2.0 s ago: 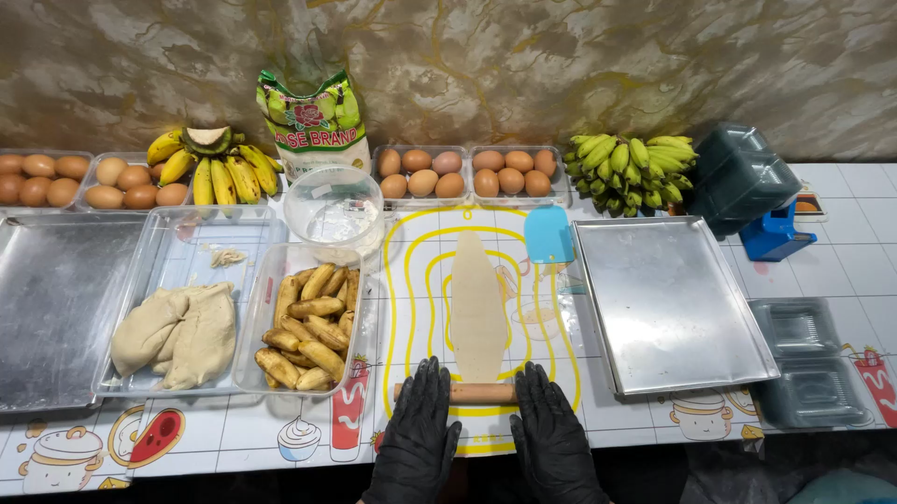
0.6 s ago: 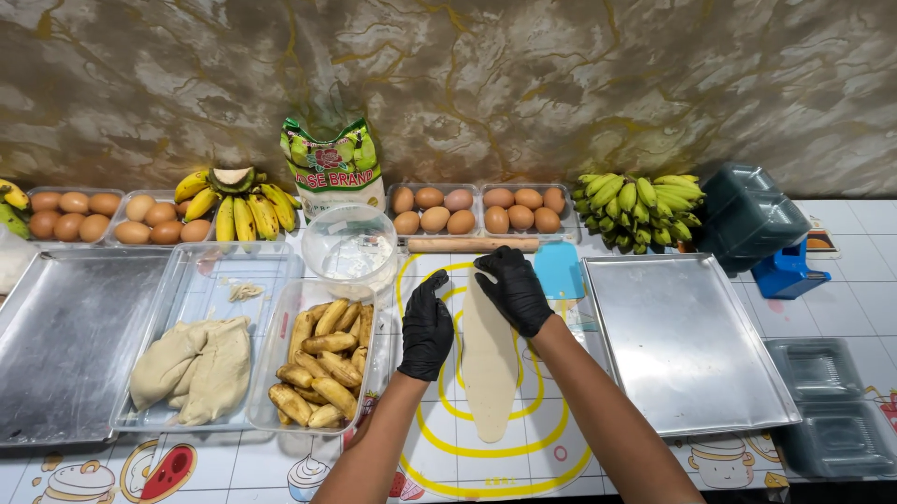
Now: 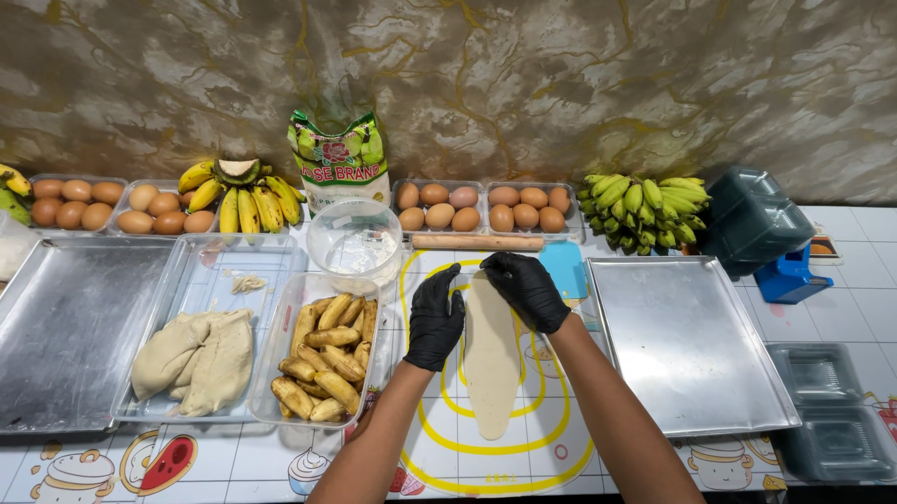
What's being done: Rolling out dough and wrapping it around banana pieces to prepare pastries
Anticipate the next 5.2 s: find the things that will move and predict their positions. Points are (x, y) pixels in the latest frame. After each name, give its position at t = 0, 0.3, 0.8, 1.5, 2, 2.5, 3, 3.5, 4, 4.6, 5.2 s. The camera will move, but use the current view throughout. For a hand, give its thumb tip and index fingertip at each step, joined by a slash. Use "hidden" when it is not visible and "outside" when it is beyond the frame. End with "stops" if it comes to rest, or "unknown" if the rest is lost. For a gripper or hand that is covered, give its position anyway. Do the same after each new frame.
long flat dough sheet: (491, 354) (492, 357) (491, 358) (491, 366) (500, 369) (499, 373) (509, 371) (504, 380) (513, 381) (494, 369) (488, 364)
left hand: (455, 294)/(458, 266) (490, 285)/(486, 273) (479, 277)/(476, 265) (485, 333)/(489, 319) (494, 357)/(497, 356) (483, 370)/(490, 348) (500, 387)/(478, 404) (490, 384)/(493, 348) (505, 415)/(481, 432) (484, 387)/(485, 382) (475, 395)/(477, 391)
right hand: (483, 273)/(483, 272) (490, 280)/(489, 273) (483, 295)/(484, 284) (490, 303)/(492, 293) (500, 321)/(502, 309) (502, 330)/(503, 321) (529, 337)/(518, 328) (525, 353)/(515, 341) (538, 350)/(524, 339) (480, 280)/(480, 285) (483, 279)/(485, 276)

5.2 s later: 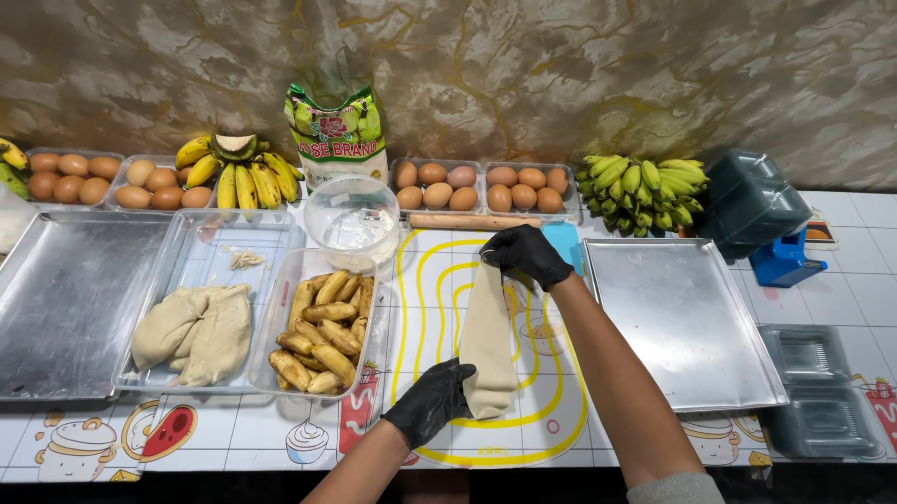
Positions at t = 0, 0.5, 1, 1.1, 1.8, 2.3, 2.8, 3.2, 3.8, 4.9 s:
blue dough scraper: (563, 245) (563, 245) (563, 245) (563, 245) (563, 245) (563, 245) (563, 245) (563, 245) (563, 245) (534, 270)
left hand: (473, 369)/(474, 365) (487, 397)/(501, 395) (481, 381)/(499, 376) (483, 395)/(501, 396) (490, 393)/(502, 394) (508, 402)/(524, 402) (499, 423)/(512, 424) (487, 430)/(495, 442) (452, 301)/(458, 276) (492, 304)/(497, 273)
right hand: (482, 257)/(485, 254) (486, 254)/(484, 252) (484, 237)/(485, 236) (482, 245)/(478, 243) (483, 249)/(479, 238) (497, 232)/(491, 223) (485, 240)/(485, 231) (475, 350)/(469, 317) (530, 285)/(541, 257) (520, 292)/(559, 240)

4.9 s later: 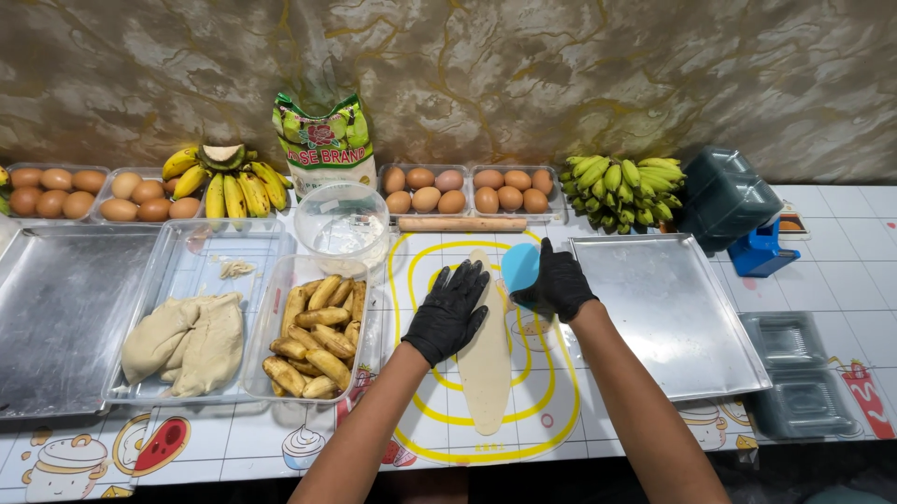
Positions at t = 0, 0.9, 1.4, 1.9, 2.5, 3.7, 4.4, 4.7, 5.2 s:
blue dough scraper: (523, 267) (500, 255) (503, 303) (508, 363) (535, 379) (537, 278) (494, 275) (494, 272) (503, 272)
left hand: (484, 305)/(488, 274) (493, 313)/(494, 279) (492, 309)/(493, 276) (489, 303)/(491, 273) (484, 339)/(488, 306) (453, 333)/(458, 300) (452, 322)/(454, 291) (452, 321)/(455, 290) (443, 317)/(446, 283)
right hand: (511, 293)/(547, 240) (495, 279)/(508, 245) (499, 335)/(515, 293) (507, 393)/(517, 353) (539, 400)/(557, 360) (549, 272)/(560, 257) (513, 269)/(519, 251) (513, 267)/(522, 249) (521, 266)/(534, 249)

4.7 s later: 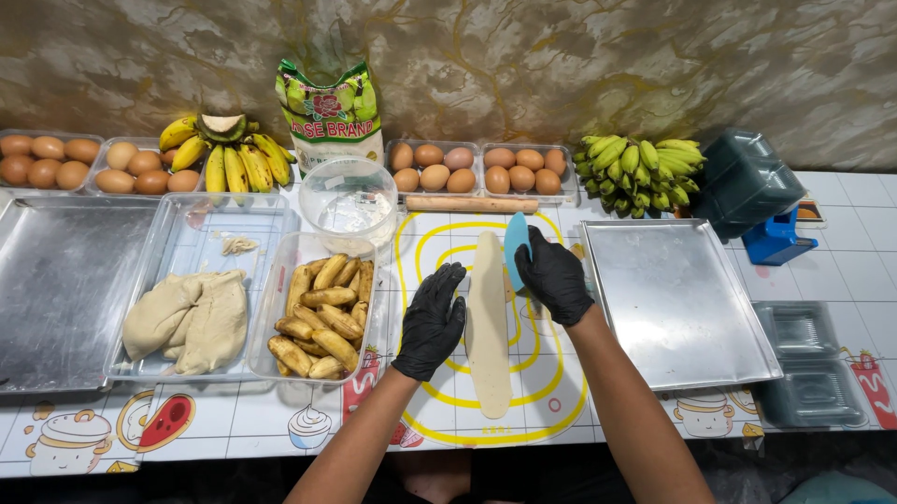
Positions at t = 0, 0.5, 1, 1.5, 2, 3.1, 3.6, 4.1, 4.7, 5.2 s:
blue dough scraper: (517, 251) (524, 249) (484, 224) (482, 228) (481, 272) (489, 262) (484, 256) (475, 227) (538, 275) (480, 316)
left hand: (460, 301)/(463, 270) (450, 297)/(454, 263) (453, 290)/(458, 259) (461, 295)/(466, 262) (470, 303)/(472, 267) (469, 293)/(469, 259) (472, 295)/(469, 259) (471, 290)/(460, 255) (462, 312)/(456, 272) (455, 316)/(453, 304)
right hand: (522, 248)/(532, 229) (531, 247)/(545, 230) (485, 240)/(500, 211) (473, 255)/(489, 222) (475, 299)/(488, 279) (497, 267)/(507, 223) (487, 260)/(499, 230) (474, 228)/(490, 202) (541, 270)/(558, 251) (481, 334)/(492, 299)

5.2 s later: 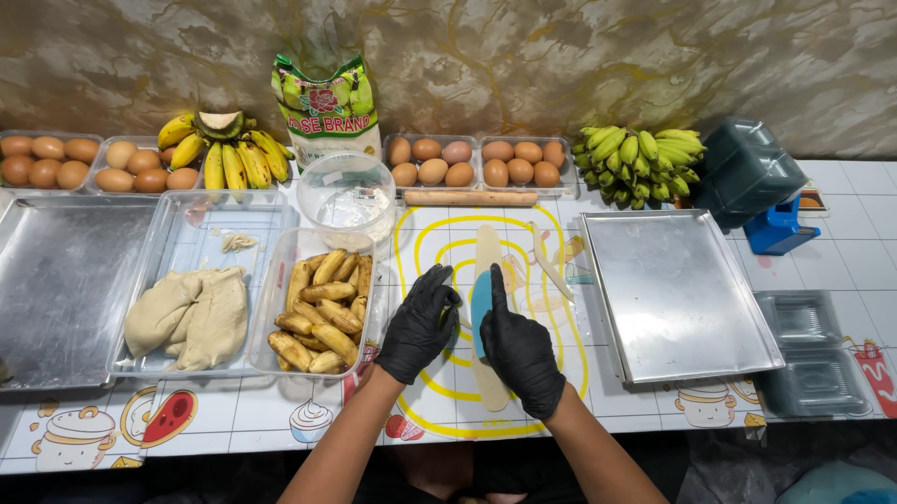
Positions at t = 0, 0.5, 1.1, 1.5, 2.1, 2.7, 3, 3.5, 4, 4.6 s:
blue dough scraper: (482, 308) (476, 317) (480, 323) (498, 325) (557, 290) (556, 260) (524, 315) (542, 300) stops
small dough trimming: hidden hidden hidden hidden (457, 307) (446, 311) (448, 288) (435, 295) (498, 319) (556, 242)
left hand: (457, 308)/(455, 296) (447, 304)/(456, 288) (440, 305)/(455, 288) (444, 307)/(456, 283) (464, 324)/(465, 300) (464, 312)/(453, 272) (470, 327)/(461, 309) (436, 305)/(435, 287) (494, 306)/(487, 292) (448, 329)/(442, 335)
right hand: (483, 326)/(493, 290) (484, 338)/(490, 294) (487, 340)/(494, 297) (507, 332)/(533, 292) (557, 296)/(588, 265) (563, 257)/(572, 245) (527, 315)/(540, 291) (559, 303)/(575, 277) (479, 331)/(483, 309) (555, 248)/(565, 226)

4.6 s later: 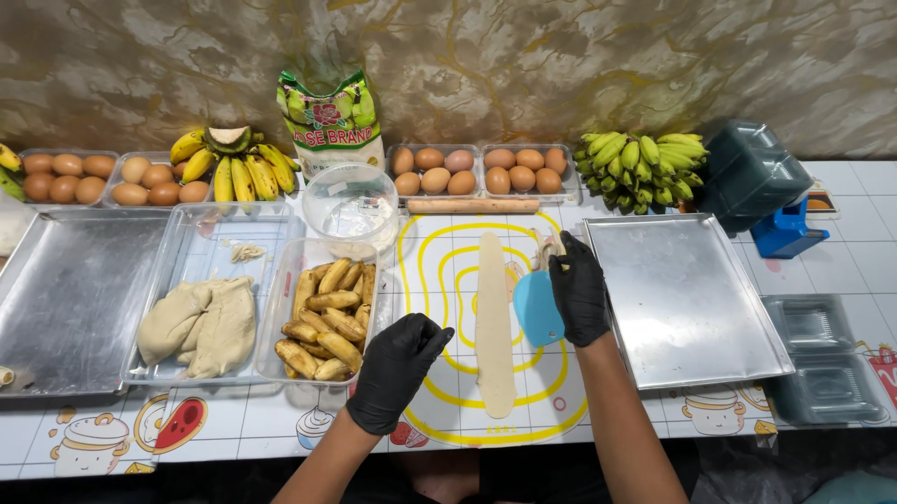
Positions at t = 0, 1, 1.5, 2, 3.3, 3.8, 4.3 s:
peeled banana: hidden hidden (402, 310) (497, 366) (499, 392) (494, 389) (492, 387)
left hand: (447, 335)/(442, 341) (361, 329)/(353, 307) (380, 304)/(394, 289) (485, 379)/(489, 350) (492, 415)/(499, 373) (493, 398)/(491, 372) (490, 395)/(494, 368)
right hand: (556, 253)/(565, 232) (555, 287)/(544, 272) (522, 302)/(514, 282) (509, 383)/(512, 354) (499, 408)/(504, 394) (496, 413)/(499, 373) (507, 376)/(502, 370)

